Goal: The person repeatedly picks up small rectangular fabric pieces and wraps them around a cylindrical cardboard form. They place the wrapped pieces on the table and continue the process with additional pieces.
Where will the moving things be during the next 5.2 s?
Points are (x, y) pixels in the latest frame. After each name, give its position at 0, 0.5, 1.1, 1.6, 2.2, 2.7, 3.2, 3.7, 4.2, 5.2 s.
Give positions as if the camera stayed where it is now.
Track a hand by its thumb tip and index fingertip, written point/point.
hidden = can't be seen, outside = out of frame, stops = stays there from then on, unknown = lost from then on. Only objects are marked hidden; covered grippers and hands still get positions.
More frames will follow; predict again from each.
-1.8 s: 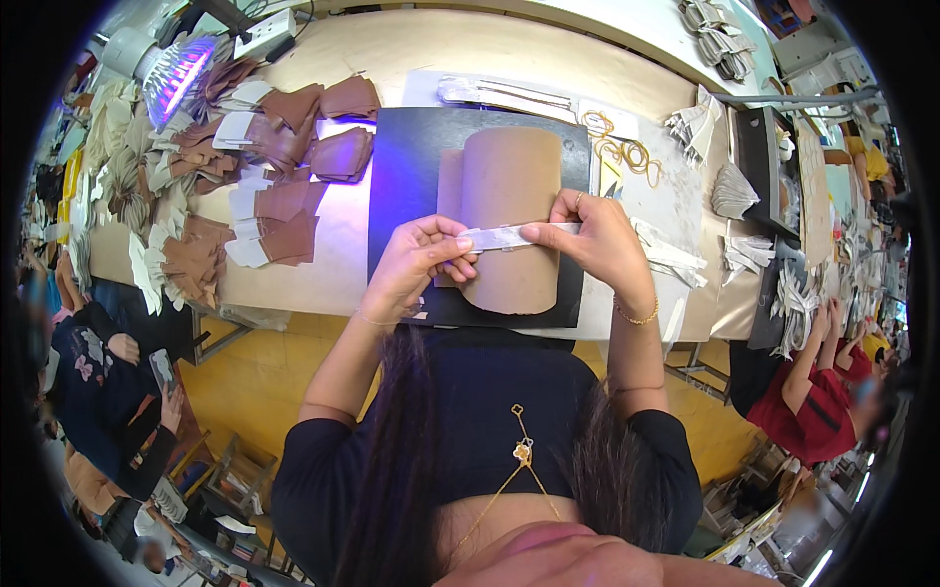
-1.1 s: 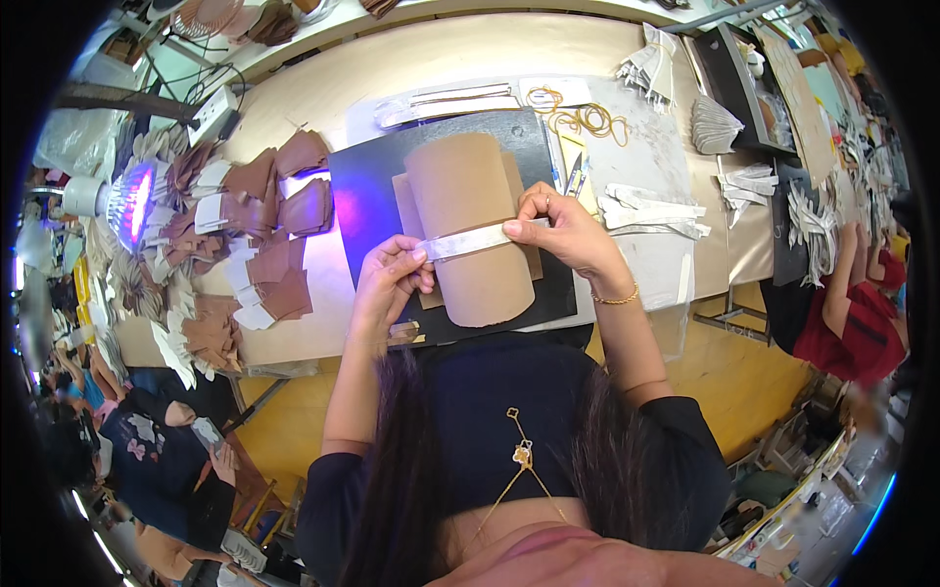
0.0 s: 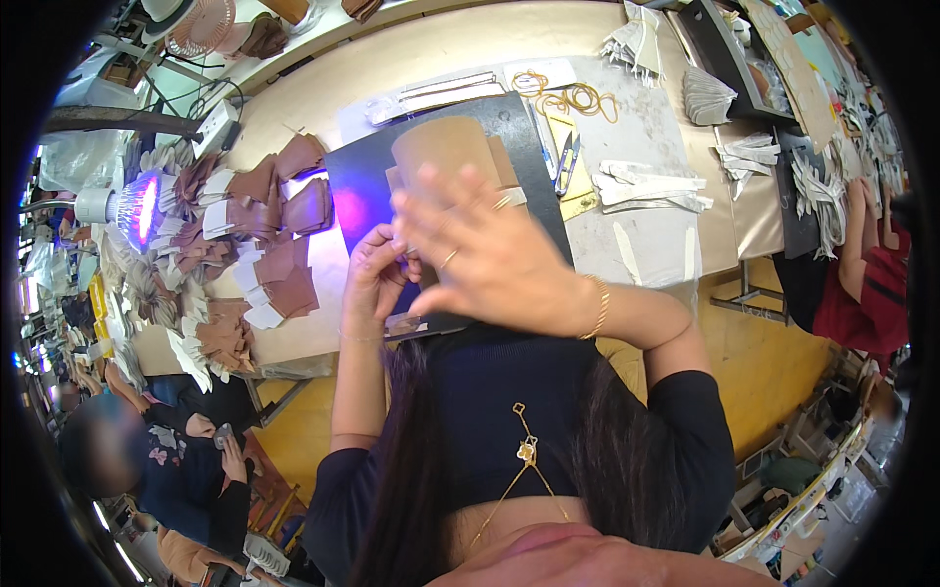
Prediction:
white fabric strip with brown backing: (508, 198) (447, 227) (449, 213) (444, 108) stops
white fabric strip: hidden hidden hidden hidden (631, 182) (641, 171) (709, 151) (710, 150) (654, 166) (441, 249)
brown leather strip with white tip: hidden hidden hidden hidden hidden hidden (186, 337) (310, 254) (465, 233) (477, 253)
left hand: (393, 237)/(399, 235) (409, 239)/(410, 237) (381, 219)/(381, 213) (383, 102)/(381, 98) (213, 281)/(215, 279) (196, 322)/(198, 323) (177, 337)/(179, 338) (338, 247)/(335, 222) (422, 232)/(430, 220) (395, 231)/(436, 245)
right hand: (434, 293)/(421, 215) (464, 306)/(476, 199) (534, 232)/(556, 169) (634, 204)/(630, 180) (639, 195)/(634, 180) (665, 169)/(664, 161) (726, 136)/(724, 122) (751, 119)/(756, 112) (659, 157)/(647, 143) (456, 242)/(473, 239)

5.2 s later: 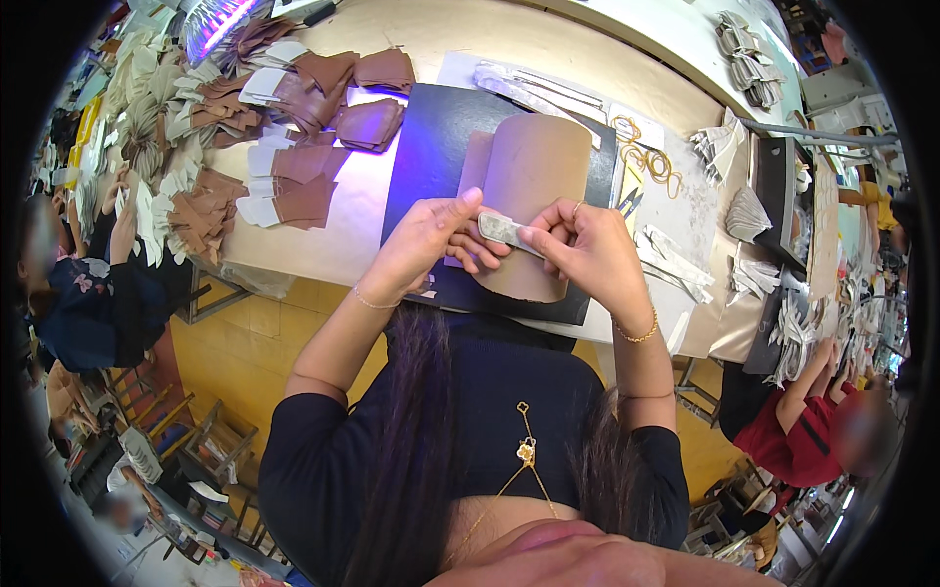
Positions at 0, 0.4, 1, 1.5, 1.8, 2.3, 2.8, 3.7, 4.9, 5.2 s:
white fabric strip: (507, 230) (522, 238) (521, 238) (519, 244) (517, 245) (508, 244) (505, 245) (487, 234) (608, 107) (555, 100)
brown leather strip with white tip: (538, 251) (533, 253) (524, 251) (533, 237) (524, 238) (502, 257) (497, 256) hidden (599, 113) (543, 92)
left hand: (476, 192)/(496, 224) (494, 218)/(498, 229) (493, 218)/(495, 234) (481, 220)/(481, 230) (477, 222)/(475, 231) (475, 221)/(472, 232) (470, 223)/(465, 232) (474, 228)/(470, 236) (548, 90)/(543, 97) (464, 67)/(444, 60)
right hand: (529, 232)/(541, 236) (543, 244)/(552, 243) (548, 240)/(561, 244) (567, 252)/(582, 259) (575, 243)/(590, 259) (560, 240)/(571, 257) (565, 241)/(563, 241) (516, 284)/(514, 228) (606, 290)/(658, 255) (666, 266)/(670, 254)

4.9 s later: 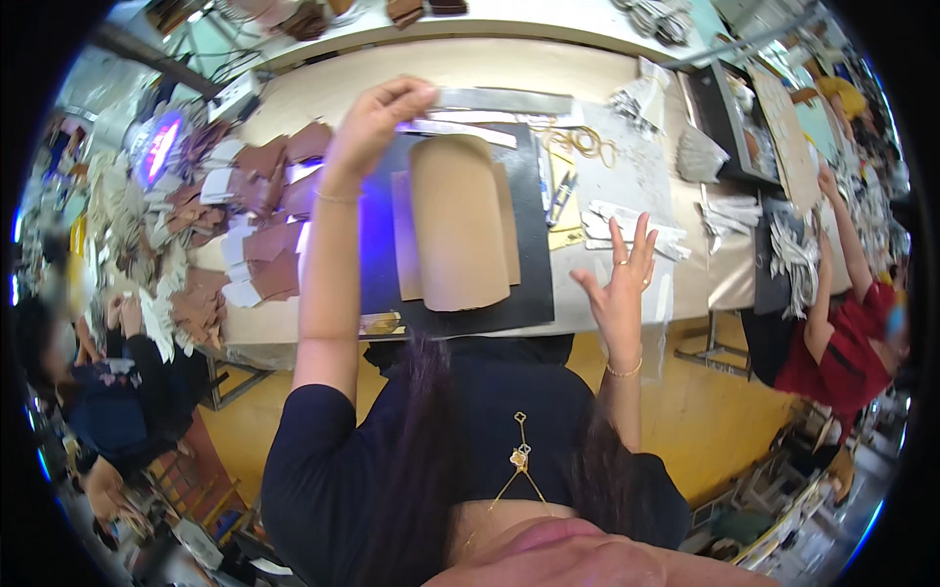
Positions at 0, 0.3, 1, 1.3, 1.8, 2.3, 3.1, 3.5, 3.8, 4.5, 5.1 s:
white fabric strip: (496, 101) (460, 114) stops
brown leather strip with white tip: (496, 110) (456, 109) hidden hidden hidden hidden hidden hidden hidden hidden hidden
white fabric strip: hidden hidden (625, 221) (625, 218) (658, 216) (649, 250) (601, 218) (463, 228) (416, 242) (419, 241) (447, 241)
brown leather strip with white tip: hidden hidden hidden hidden hidden (130, 299) (465, 235) (439, 240) (411, 253) (433, 241) (451, 232)
left hand: (427, 110)/(432, 117) (376, 114)/(361, 112) (214, 231)/(214, 231) (165, 244)/(166, 241) (178, 279)/(173, 288) (145, 306)/(149, 313) (421, 228)/(427, 219) (386, 218)/(418, 227) (385, 216)/(421, 230) (416, 237)/(426, 233) (413, 238)/(420, 235)
right hand: (563, 274)/(605, 222) (628, 232)/(628, 218) (639, 234)/(637, 228) (642, 230)/(639, 222) (656, 220)/(657, 216) (641, 227)/(643, 228) (609, 225)/(603, 212) (477, 228)/(483, 223) (434, 241)/(442, 232) (433, 237)/(449, 235) (473, 231)/(476, 217)

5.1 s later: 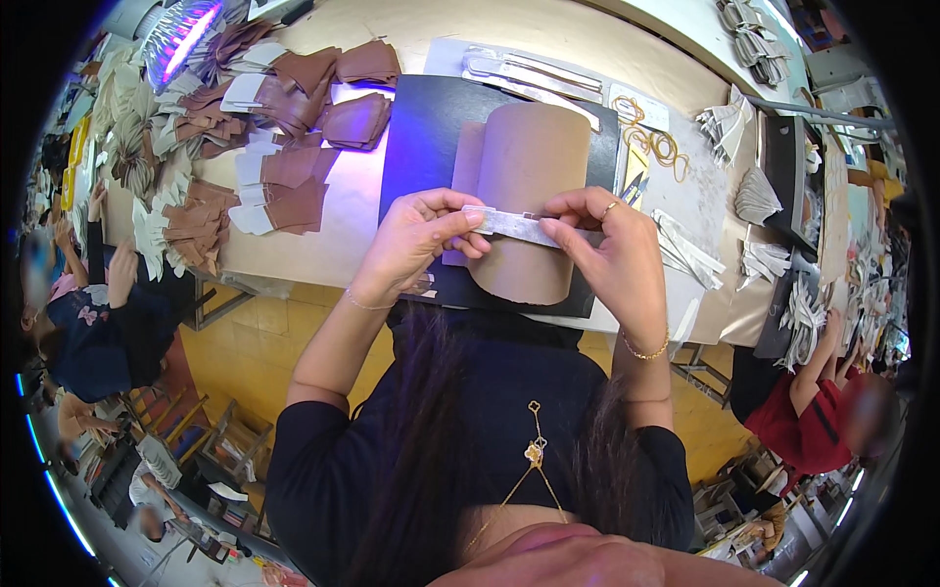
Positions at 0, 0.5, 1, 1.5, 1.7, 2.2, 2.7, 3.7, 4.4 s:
white fabric strip: (515, 226) (518, 226) (522, 226) (529, 232) (538, 236) (526, 226) (521, 227) stops
brown leather strip with white tip: (519, 214) (521, 214) (527, 216) (534, 221) (533, 222) (525, 215) (523, 216) (509, 242) (516, 240)
left hand: (474, 211)/(481, 208) (481, 212)/(487, 211) (475, 212)/(482, 213) (450, 210)/(457, 208) (460, 212)/(466, 210) (464, 213)/(470, 210) (463, 213)/(469, 212) (457, 214)/(462, 211) (453, 213)/(459, 209)
right hand: (552, 226)/(557, 210) (551, 218)/(562, 213) (552, 225)/(577, 210) (581, 226)/(590, 218) (582, 244)/(594, 237) (585, 226)/(602, 235) (576, 226)/(586, 234) (565, 228)/(577, 232) (579, 211)/(583, 203)

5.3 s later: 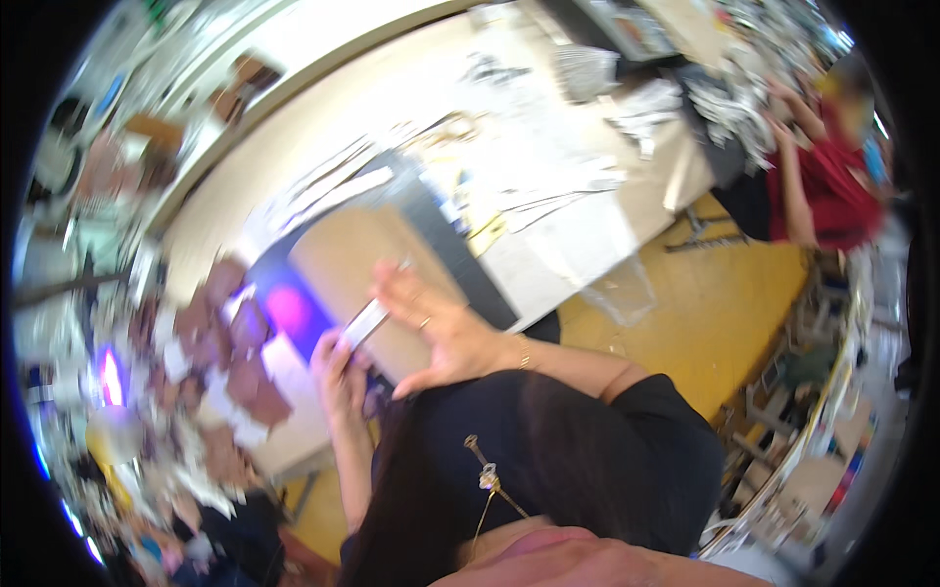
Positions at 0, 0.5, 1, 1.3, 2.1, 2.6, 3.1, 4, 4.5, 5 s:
white fabric strip: (363, 323) (368, 304) (374, 294) (378, 288) (371, 270) (372, 233) (327, 160) (327, 183) stops
brown leather strip with white tip: (387, 315) (379, 311) (383, 304) (387, 299) (378, 283) (373, 253) (324, 177) hidden hidden hidden
left hand: (340, 341)/(344, 333) (336, 334)/(341, 330) (339, 332)/(344, 327) (340, 335)/(344, 327) (308, 330)/(309, 319) (281, 293)/(283, 280) (247, 221)/(250, 210) (260, 295)/(249, 286) (207, 423)/(204, 421) (197, 464)/(198, 466)
right hand: (402, 394)/(376, 287) (404, 361)/(402, 251) (411, 323)/(421, 234) (432, 272)/(425, 219) (502, 186)/(441, 173) (560, 151)/(468, 125) (491, 83)/(417, 83) (549, 184)/(546, 171) (554, 173)/(558, 165) (557, 172)/(558, 161)

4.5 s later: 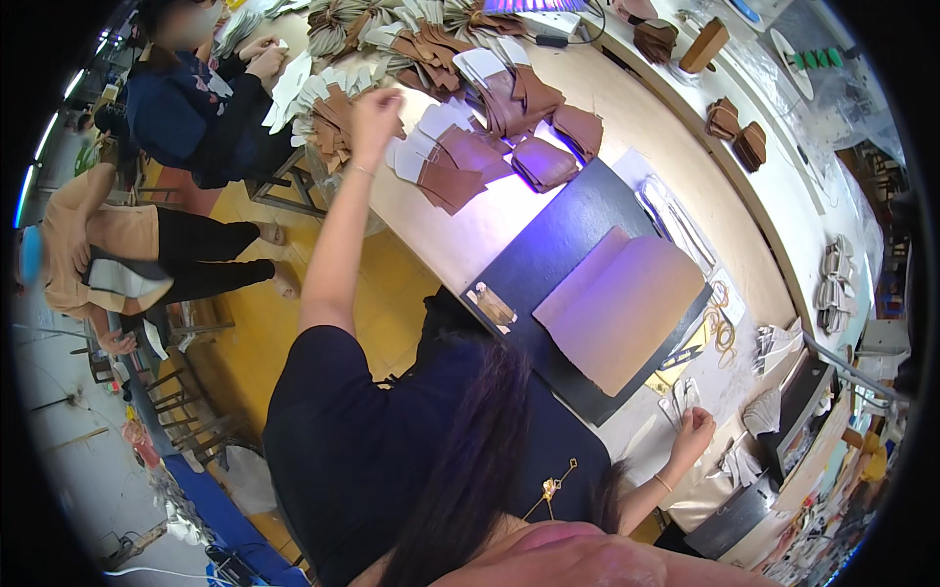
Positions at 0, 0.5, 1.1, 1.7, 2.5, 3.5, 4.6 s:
white fabric strip: (690, 399) (690, 399) (690, 399) (690, 399) (685, 402) (668, 354) (610, 311)
brown leather strip with white tip: hidden hidden hidden (335, 107) (323, 79) (618, 325) (608, 328)
left hand: (400, 99)/(399, 94) (327, 83)/(322, 83) (340, 85)/(328, 91) (324, 86)/(320, 86) (312, 70)/(323, 59) (602, 262)/(601, 291) (606, 291)/(602, 306)
right hand: (689, 411)/(695, 413) (689, 414)/(697, 412) (688, 413)/(696, 414) (689, 413)/(695, 421) (680, 406)/(685, 414) (683, 373)/(680, 368) (632, 321)/(628, 332)

